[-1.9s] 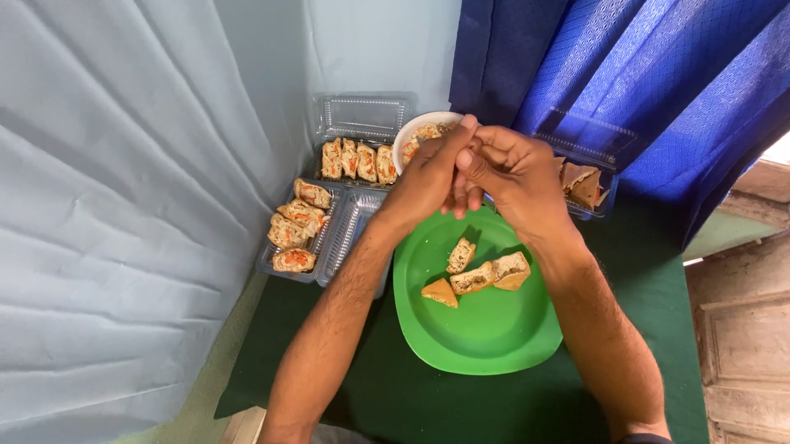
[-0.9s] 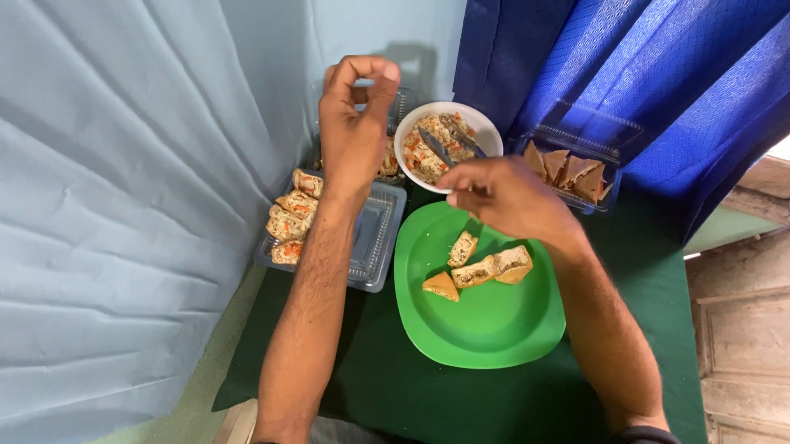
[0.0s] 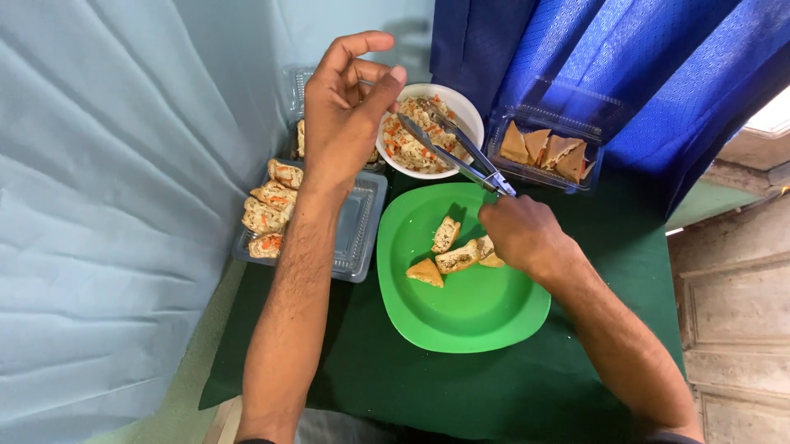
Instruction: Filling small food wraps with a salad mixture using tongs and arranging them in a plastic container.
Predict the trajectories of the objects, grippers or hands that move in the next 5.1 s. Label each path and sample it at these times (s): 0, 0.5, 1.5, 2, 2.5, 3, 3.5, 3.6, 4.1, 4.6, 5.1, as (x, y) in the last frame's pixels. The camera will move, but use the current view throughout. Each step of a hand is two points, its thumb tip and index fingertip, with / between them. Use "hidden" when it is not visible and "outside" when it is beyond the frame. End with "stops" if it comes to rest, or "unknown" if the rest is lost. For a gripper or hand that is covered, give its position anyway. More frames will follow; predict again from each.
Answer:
metal tongs: (459, 155) (459, 155) (459, 155) (459, 155) (467, 138) (451, 136) (447, 129) (438, 133) (397, 150) (452, 130) (437, 128)
fried tofu wrap: (491, 254) (481, 178) (419, 122) (381, 128) (357, 130) stops
left hand: (401, 69)/(390, 42) (413, 91)/(414, 75) (428, 143)/(426, 97) (395, 141)/(379, 132) (377, 140)/(356, 123) (350, 127)/(352, 116) (359, 139)/(362, 107) (358, 142)/(364, 105) (361, 147)/(367, 106) (352, 145)/(358, 104) (353, 147)/(359, 108)
right hand: (511, 230)/(503, 233) (496, 172)/(498, 177) (432, 119)/(443, 110) (442, 129)/(457, 112) (477, 158)/(488, 136) (474, 155)/(479, 133) (475, 149)/(477, 129) (471, 148)/(469, 126) (449, 160)/(440, 138) (480, 151)/(482, 124) (474, 145)/(476, 120)

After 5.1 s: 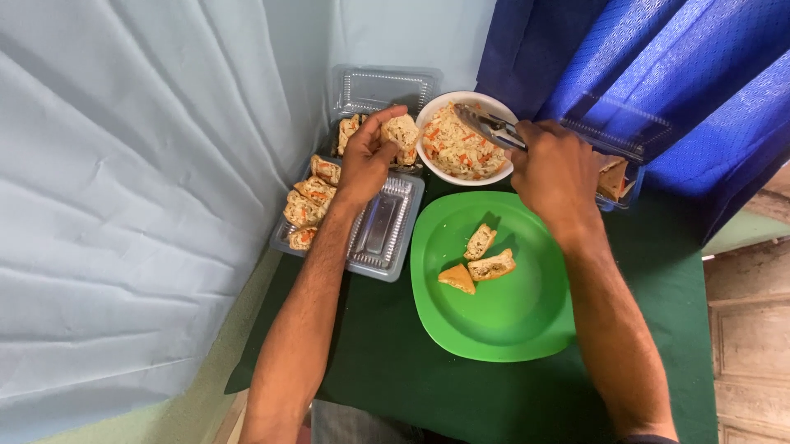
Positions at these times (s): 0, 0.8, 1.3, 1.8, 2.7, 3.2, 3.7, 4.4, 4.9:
metal tongs: (499, 131) (458, 156) (455, 157) (496, 148) (476, 158) (463, 157) (451, 160) (468, 149) (491, 137)
left hand: (391, 148)/(401, 111) (400, 155)/(416, 113) (405, 157)/(424, 118) (387, 131)/(394, 100) (386, 145)/(399, 112) (396, 153)/(414, 121) (402, 152)/(424, 121) (398, 151)/(414, 118) (390, 141)/(385, 113)
right hand: (511, 153)/(515, 129) (475, 178)/(477, 153) (474, 178)/(476, 154) (514, 168)/(512, 144) (497, 180)/(491, 158) (484, 180)/(484, 155) (471, 185)/(477, 160) (486, 176)/(490, 153) (510, 167)/(510, 137)

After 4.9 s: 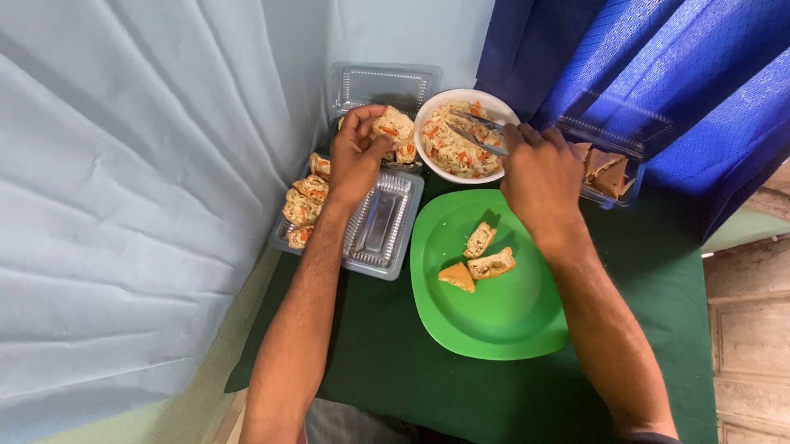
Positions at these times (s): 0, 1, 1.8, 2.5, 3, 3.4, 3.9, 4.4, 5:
metal tongs: (490, 134) (474, 141) (501, 127) (488, 136) (490, 132) (455, 149) (462, 140) (496, 140) (474, 143)
fried tofu wrap: (394, 127) (393, 127) (393, 123) (380, 136) (393, 131) (398, 131) (399, 131) (378, 133) (387, 130)
left hand: (389, 138)/(383, 110) (390, 141)/(387, 109) (392, 133)/(385, 105) (380, 133)/(378, 116) (380, 123)/(384, 115) (381, 119)/(391, 116) (386, 122)/(386, 113) (380, 134)/(369, 117) (380, 122)/(376, 113)
right hand: (509, 164)/(509, 134) (499, 168)/(496, 142) (514, 158)/(526, 128) (504, 163)/(506, 136) (513, 157)/(514, 132) (472, 176)/(475, 148) (483, 170)/(487, 138) (512, 166)/(516, 137) (502, 156)/(491, 146)

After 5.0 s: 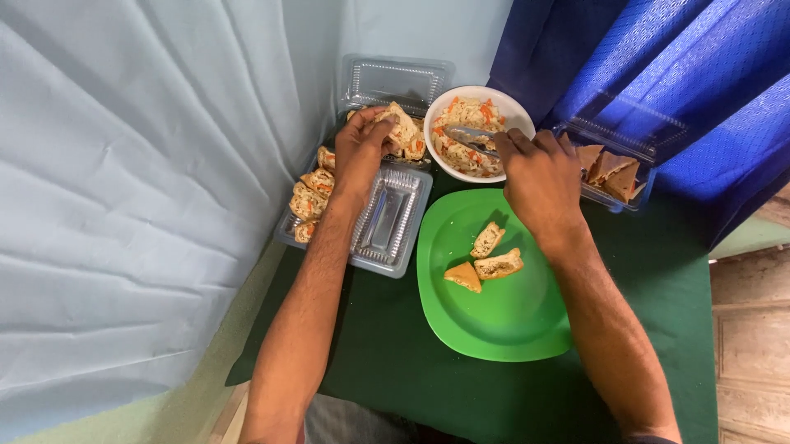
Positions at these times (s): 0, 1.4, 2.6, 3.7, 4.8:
metal tongs: (486, 142) (460, 156) (492, 133) (457, 151) (523, 138)
fried tofu wrap: (397, 126) (411, 129) (403, 130) (413, 134) (399, 134)
left hand: (392, 117)/(387, 108) (402, 115)/(405, 109) (396, 131)/(395, 112) (404, 117)/(411, 118) (397, 134)/(392, 118)
right hand: (514, 156)/(503, 146) (484, 180)/(483, 153) (503, 159)/(506, 144) (479, 178)/(478, 155) (535, 162)/(545, 144)

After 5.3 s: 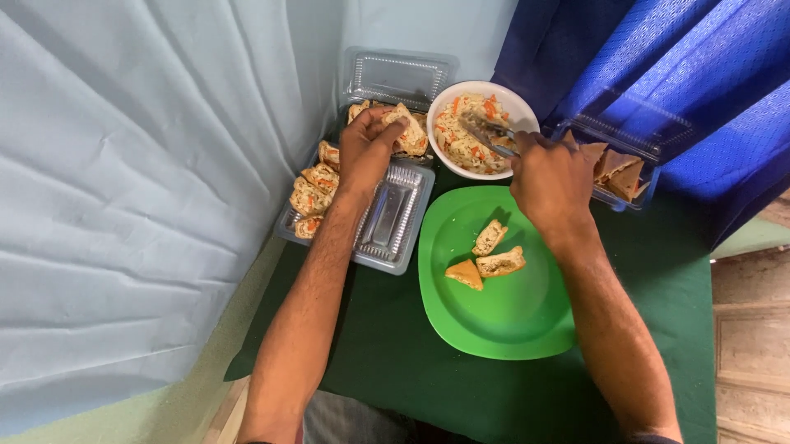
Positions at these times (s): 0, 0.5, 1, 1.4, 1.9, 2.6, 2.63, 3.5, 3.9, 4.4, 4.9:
metal tongs: (500, 138) (500, 134) (461, 149) (492, 133) (515, 136) (485, 155) (485, 155) (498, 147) (493, 144) (469, 151) (464, 152)
left hand: (404, 119)/(397, 109) (395, 110)/(400, 109) (405, 115)/(411, 114) (416, 122)/(407, 113) (420, 132)/(402, 112) (402, 125)/(394, 113) (401, 126)/(393, 113) (398, 114)/(396, 113) (396, 112)/(404, 117) (407, 117)/(411, 117) (408, 119)/(413, 115)
right hand: (513, 163)/(520, 139) (523, 156)/(522, 136) (488, 176)/(486, 151) (518, 158)/(516, 135) (529, 158)/(532, 143) (501, 170)/(503, 166) (501, 171)/(503, 167) (521, 159)/(516, 151) (526, 164)/(519, 146) (488, 175)/(490, 154) (480, 183)/(489, 157)

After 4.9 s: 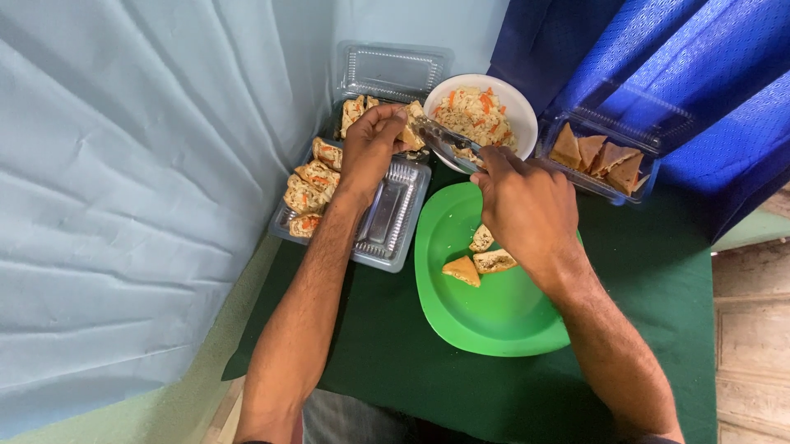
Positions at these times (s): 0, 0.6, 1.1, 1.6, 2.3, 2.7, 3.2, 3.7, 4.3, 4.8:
metal tongs: (459, 148) (459, 147) (481, 133) (520, 121) (522, 124) (521, 123) (483, 141) (470, 144) (519, 124) (499, 124)
left hand: (402, 115)/(408, 110) (407, 116)/(411, 108) (398, 112)/(400, 104) (399, 115)/(388, 107) (397, 118)/(387, 106) (397, 112)/(390, 106) (394, 104)/(404, 111) (404, 107)/(412, 109) (407, 123)/(395, 108) (407, 123)/(395, 109)
right hand: (477, 179)/(485, 152) (476, 178)/(485, 152) (499, 160)/(506, 135) (536, 147)/(546, 126) (535, 147)/(547, 132) (539, 144)/(546, 130) (513, 164)/(505, 142) (497, 168)/(489, 145) (540, 147)/(543, 129) (509, 148)/(515, 130)

